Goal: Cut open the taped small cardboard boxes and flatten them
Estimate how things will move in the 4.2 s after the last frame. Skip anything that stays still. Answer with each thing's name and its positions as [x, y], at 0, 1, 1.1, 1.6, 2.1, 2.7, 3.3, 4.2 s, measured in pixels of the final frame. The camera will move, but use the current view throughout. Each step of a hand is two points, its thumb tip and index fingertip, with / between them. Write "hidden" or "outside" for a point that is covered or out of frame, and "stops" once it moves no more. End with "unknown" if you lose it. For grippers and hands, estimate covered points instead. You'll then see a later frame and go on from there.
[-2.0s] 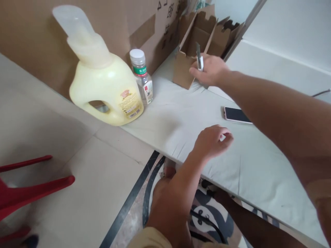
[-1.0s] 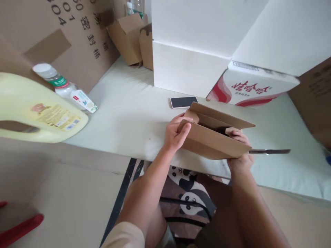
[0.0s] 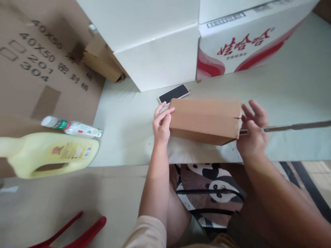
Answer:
small brown cardboard box: [205, 121] [221, 114] [209, 122] [215, 125] [210, 126] [204, 125] [212, 126] [194, 113]
white utility knife: [269, 129] [280, 135] [271, 139] [301, 87] [253, 117] [218, 122] [280, 169] [235, 107]
left hand: [167, 112]/[171, 110] [192, 123]/[188, 122] [195, 124]/[193, 112] [198, 130]/[205, 120] [200, 130]/[205, 121] [199, 130]/[205, 121] [198, 132]/[203, 125] [171, 122]/[167, 119]
right hand: [246, 120]/[248, 103] [242, 136]/[226, 131] [234, 145]/[221, 144] [287, 106]/[297, 105] [245, 110]/[225, 106] [207, 118]/[202, 115] [248, 148]/[240, 153] [222, 128]/[220, 117]

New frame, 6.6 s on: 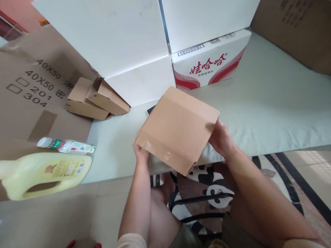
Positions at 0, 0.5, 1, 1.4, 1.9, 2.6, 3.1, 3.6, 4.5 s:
small brown cardboard box: [177, 130] [192, 134] [188, 137] [305, 102] [252, 53] stops
small brown cardboard box: [110, 97] [110, 97] [110, 97] [110, 97] [110, 97] [110, 97] [110, 97] [111, 99] [181, 135]
right hand: [213, 120]/[204, 118] [221, 119]/[212, 121] [217, 127]/[218, 127] [300, 133]/[315, 140] [230, 115]/[233, 109] [228, 124]/[230, 117] [142, 116]/[140, 111] [97, 95]/[112, 99] [199, 133]/[203, 112]

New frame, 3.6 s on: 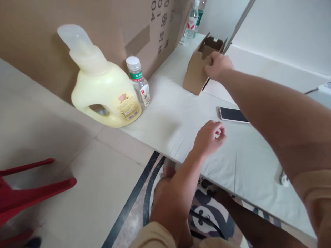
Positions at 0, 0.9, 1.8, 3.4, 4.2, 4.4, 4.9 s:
small brown cardboard box: [204, 65] [288, 168] [269, 160] [291, 146] [268, 149] [268, 148] [255, 143]
left hand: [221, 135]/[223, 136] [275, 146]/[264, 132] [277, 137]/[268, 133] unknown
right hand: [211, 52]/[208, 66] [318, 183]/outside [329, 192]/[321, 185] [308, 189]/[323, 170] [322, 188]/[308, 174] [313, 189]/[307, 176] [297, 191]/[304, 182]

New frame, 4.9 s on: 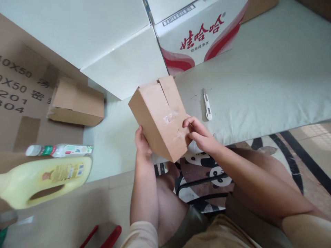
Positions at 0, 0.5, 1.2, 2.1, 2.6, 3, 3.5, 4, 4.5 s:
small brown cardboard box: [161, 118] [161, 117] [158, 114] [155, 115] [155, 117] [149, 113] [139, 111] [157, 114] [166, 110]
white utility knife: [207, 105] [207, 105] [200, 108] [189, 113] [189, 116] [189, 121] [189, 117] [195, 110] [203, 124]
left hand: [140, 125]/[150, 122] [139, 129]/[152, 125] [144, 127]/[149, 124] [143, 129]/[146, 123] [142, 129]/[148, 124] [135, 127]/[140, 122] [125, 128]/[133, 120] [140, 125]/[142, 119] [143, 124]/[146, 123]
right hand: [190, 137]/[185, 129] [193, 129]/[187, 119] [205, 117]/[202, 114] [197, 119]/[190, 115] [194, 124]/[189, 118] [194, 126]/[188, 120] [195, 124]/[190, 117] [198, 121]/[193, 114] [194, 124]/[189, 112]

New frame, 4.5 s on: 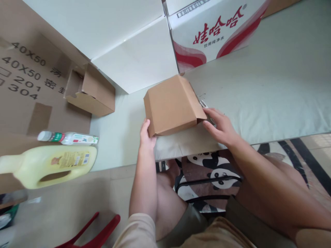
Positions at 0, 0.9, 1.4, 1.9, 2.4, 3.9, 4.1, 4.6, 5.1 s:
small brown cardboard box: [174, 105] [179, 104] [179, 101] [179, 101] [179, 102] [175, 105] [175, 105] [175, 105] [178, 104]
left hand: [150, 119]/[152, 117] [149, 118]/[149, 121] [144, 119]/[145, 124] [149, 119]/[148, 120] [150, 118]/[147, 122] [144, 120]/[142, 124] [144, 120]/[142, 125] [144, 121]/[142, 125] [148, 120]/[149, 121]

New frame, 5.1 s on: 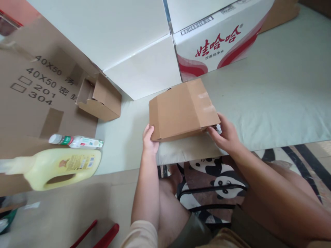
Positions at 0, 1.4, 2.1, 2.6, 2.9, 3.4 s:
small brown cardboard box: [182, 110] [171, 117] [186, 133] [190, 134] [198, 126] [193, 130]
left hand: [154, 125]/[154, 126] [144, 128]/[145, 130] [152, 126]/[151, 136] [148, 127]/[154, 131] [154, 125]/[158, 123] [151, 123]/[153, 129]
right hand: [207, 127]/[206, 114] [220, 121]/[219, 111] [209, 129]/[220, 107] [222, 117]/[219, 104] [225, 113]/[224, 120] [213, 119]/[221, 103]

